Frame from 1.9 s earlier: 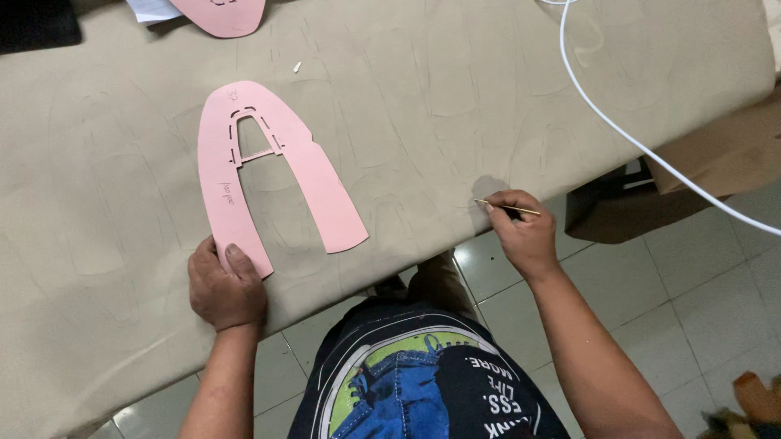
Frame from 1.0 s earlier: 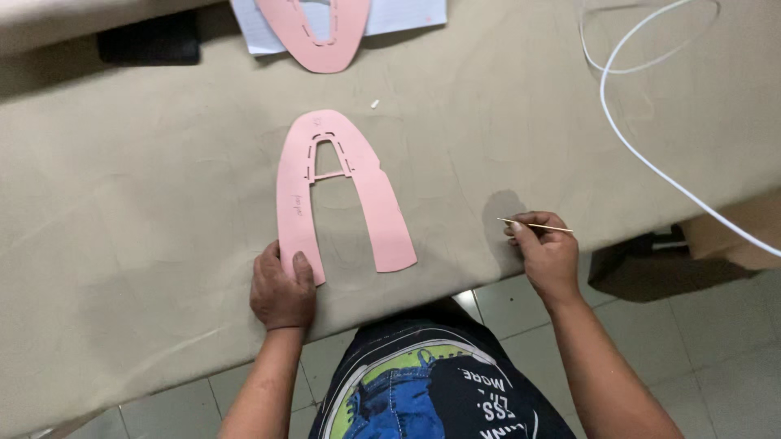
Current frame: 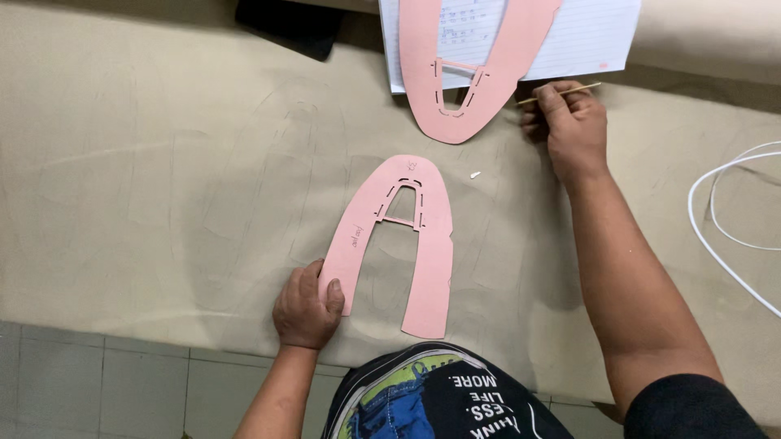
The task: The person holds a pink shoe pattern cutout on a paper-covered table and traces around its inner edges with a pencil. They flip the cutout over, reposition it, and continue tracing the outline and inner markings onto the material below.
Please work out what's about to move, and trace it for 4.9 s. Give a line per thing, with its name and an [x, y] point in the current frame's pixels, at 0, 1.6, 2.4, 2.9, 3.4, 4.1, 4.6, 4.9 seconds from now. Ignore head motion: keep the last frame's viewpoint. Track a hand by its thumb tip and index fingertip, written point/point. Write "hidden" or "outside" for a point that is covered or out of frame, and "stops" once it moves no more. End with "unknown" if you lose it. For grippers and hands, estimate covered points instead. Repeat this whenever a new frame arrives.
pink shoe pattern cutout with handwriting: [398, 222] [400, 226] [398, 227] [398, 227] [400, 226] [362, 210] [270, 174] [269, 181]
thin yellow pencil: [559, 93] hidden [540, 113] [538, 114] [540, 114] [470, 343] [395, 356] [396, 365]
pink shoe pattern cutout: [460, 66] outside stops
open white notebook: [512, 37] outside stops
left hand: [335, 281]/[319, 262] [336, 284]/[320, 265] [331, 286]/[317, 269] [331, 285]/[316, 268] [332, 284]/[317, 267] [287, 271]/[280, 256] [207, 245]/[194, 230] [208, 248]/[195, 233]

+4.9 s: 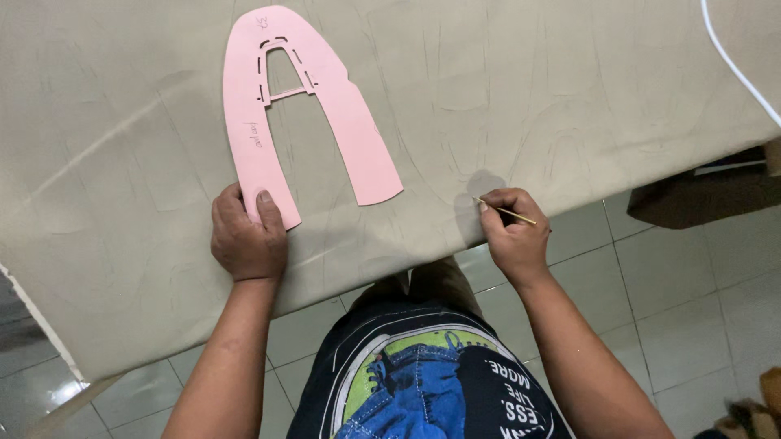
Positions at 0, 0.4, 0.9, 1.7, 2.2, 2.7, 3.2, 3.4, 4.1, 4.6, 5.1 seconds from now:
pink shoe pattern cutout with handwriting: [288, 94] [288, 94] [287, 94] [282, 89] [298, 134] [303, 132] [321, 126] [328, 122] [204, 165] [204, 165] [210, 170]
thin yellow pencil: [506, 211] [503, 212] [506, 213] hidden hidden hidden hidden hidden hidden [476, 120] outside
left hand: [265, 195]/[244, 188] [263, 195]/[244, 187] [263, 196]/[242, 187] [269, 192]/[247, 185] [326, 229]/[302, 233] [334, 227]/[309, 231] [348, 225]/[324, 224] [344, 224]/[327, 219] [177, 274]/[176, 264] [171, 258]/[164, 261] [176, 259]/[162, 263]
right hand: [485, 207]/[489, 203] [482, 209]/[485, 204] [486, 209]/[487, 204] [687, 118]/[674, 87] outside outside [669, 59]/[687, 17] [659, 63]/[674, 26] [538, 142]/[540, 110] [472, 96]/[456, 126] outside

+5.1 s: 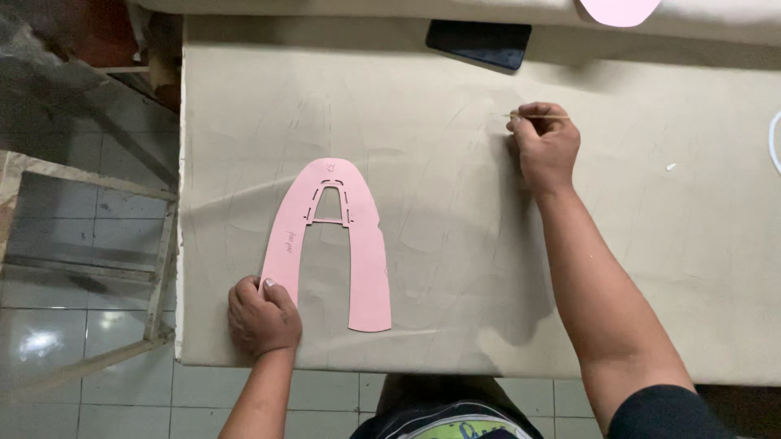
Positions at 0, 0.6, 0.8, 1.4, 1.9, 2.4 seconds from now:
thin yellow pencil: [538, 116] [532, 105] [532, 104] [534, 105] [523, 221] [451, 330]
right hand: [517, 117]/[518, 113] [515, 97]/[519, 99] [515, 99]/[519, 101] [515, 99]/[518, 101] [498, 218]/[500, 212] [434, 332]/[437, 325]

